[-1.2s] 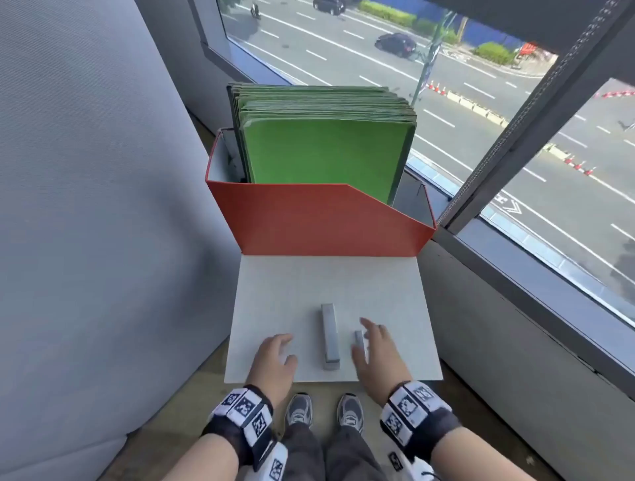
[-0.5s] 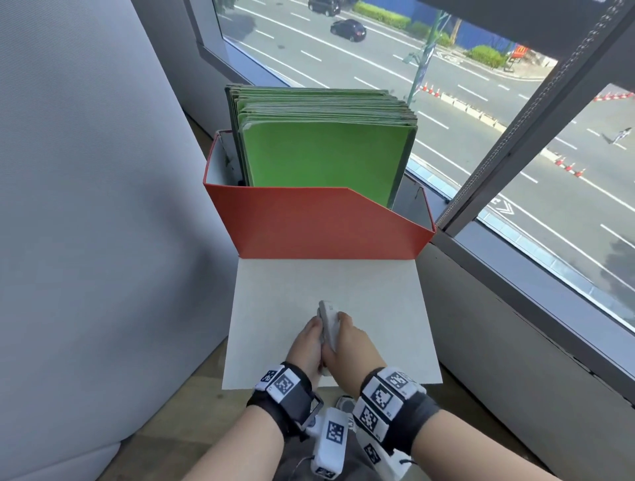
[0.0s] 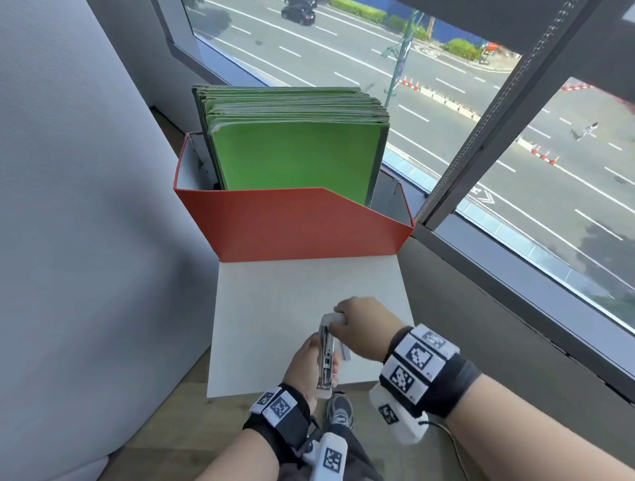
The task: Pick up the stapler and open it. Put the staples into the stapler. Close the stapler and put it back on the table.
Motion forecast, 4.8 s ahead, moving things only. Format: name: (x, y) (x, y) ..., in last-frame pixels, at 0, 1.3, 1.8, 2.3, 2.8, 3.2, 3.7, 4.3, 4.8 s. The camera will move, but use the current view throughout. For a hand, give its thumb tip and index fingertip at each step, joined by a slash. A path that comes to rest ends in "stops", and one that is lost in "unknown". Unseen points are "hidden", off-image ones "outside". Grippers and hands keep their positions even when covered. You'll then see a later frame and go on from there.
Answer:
light grey stapler: (325, 357) (312, 329) (316, 326) (317, 326) (317, 324) (315, 321) (335, 333) (326, 345) (329, 331)
strip of staples: (345, 351) (349, 338) (322, 331) (320, 331) hidden hidden hidden hidden hidden
left hand: (324, 342)/(334, 347) (301, 323)/(325, 329) (309, 322)/(325, 333) (313, 323)/(326, 334) (309, 323)/(326, 330) (311, 318)/(330, 319) (325, 332)/(348, 336) (308, 316)/(334, 330) (341, 321)/(340, 321)
right hand: (340, 322)/(353, 332) (357, 334)/(354, 328) (325, 326)/(328, 321) (326, 324)/(324, 319) (323, 339)/(320, 333) (322, 352)/(317, 347) (338, 269)/(340, 268) (323, 307)/(320, 301) (333, 354)/(340, 348)

